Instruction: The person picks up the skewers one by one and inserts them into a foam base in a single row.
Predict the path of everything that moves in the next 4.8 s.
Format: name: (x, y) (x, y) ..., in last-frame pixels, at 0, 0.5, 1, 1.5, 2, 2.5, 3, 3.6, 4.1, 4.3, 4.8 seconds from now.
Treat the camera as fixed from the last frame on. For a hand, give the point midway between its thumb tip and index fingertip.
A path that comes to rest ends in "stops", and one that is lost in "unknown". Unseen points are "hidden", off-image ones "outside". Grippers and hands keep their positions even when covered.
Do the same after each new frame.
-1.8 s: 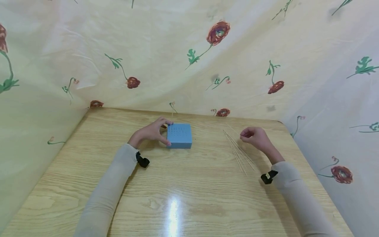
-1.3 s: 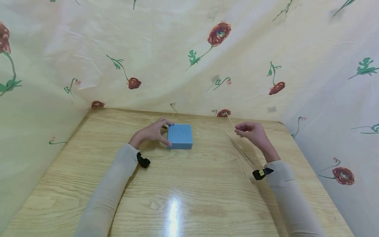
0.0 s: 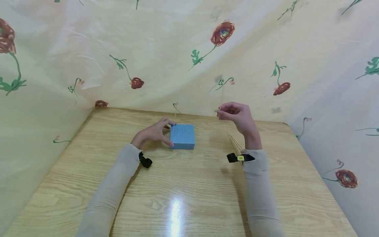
thin wooden skewer: (219, 111) (206, 108) (194, 110) (186, 113) (182, 115) (180, 116) stops
right hand: (225, 112) (211, 109) (199, 112) (192, 114) (188, 116) (186, 117) stops

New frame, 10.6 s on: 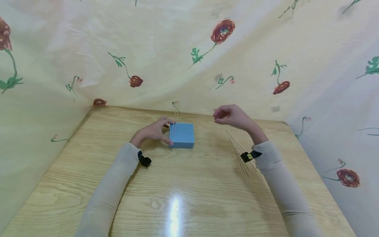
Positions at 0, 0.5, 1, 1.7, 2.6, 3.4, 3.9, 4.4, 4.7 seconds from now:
thin wooden skewer: (242, 149) (242, 149) (242, 149) (242, 146) (245, 146) (247, 146) (247, 145) (245, 141) (244, 138)
right hand: (221, 120) (241, 133) (247, 141) (246, 143) (249, 144) (252, 145) (251, 146) (251, 141) (250, 138)

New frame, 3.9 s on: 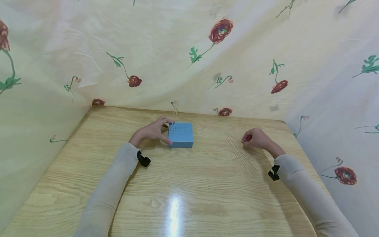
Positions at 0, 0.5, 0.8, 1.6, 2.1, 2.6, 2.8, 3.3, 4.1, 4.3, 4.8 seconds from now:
thin wooden skewer: (246, 144) (244, 140) (243, 137) (231, 128) (224, 123) (216, 118) (213, 116) (208, 111) (197, 107) (194, 108) (186, 112)
right hand: (250, 144) (250, 140) (249, 137) (238, 128) (230, 124) (222, 120) (219, 118) (214, 114) (203, 111) (199, 111) (191, 114)

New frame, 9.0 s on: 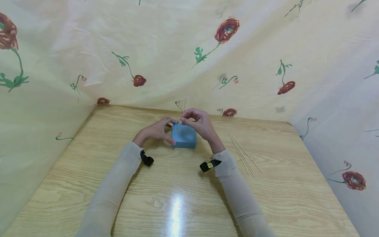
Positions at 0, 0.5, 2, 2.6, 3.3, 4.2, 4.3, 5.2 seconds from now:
right hand: (188, 119) (188, 119) (188, 120) (187, 120) (191, 118) (227, 129) (230, 131) (248, 146)

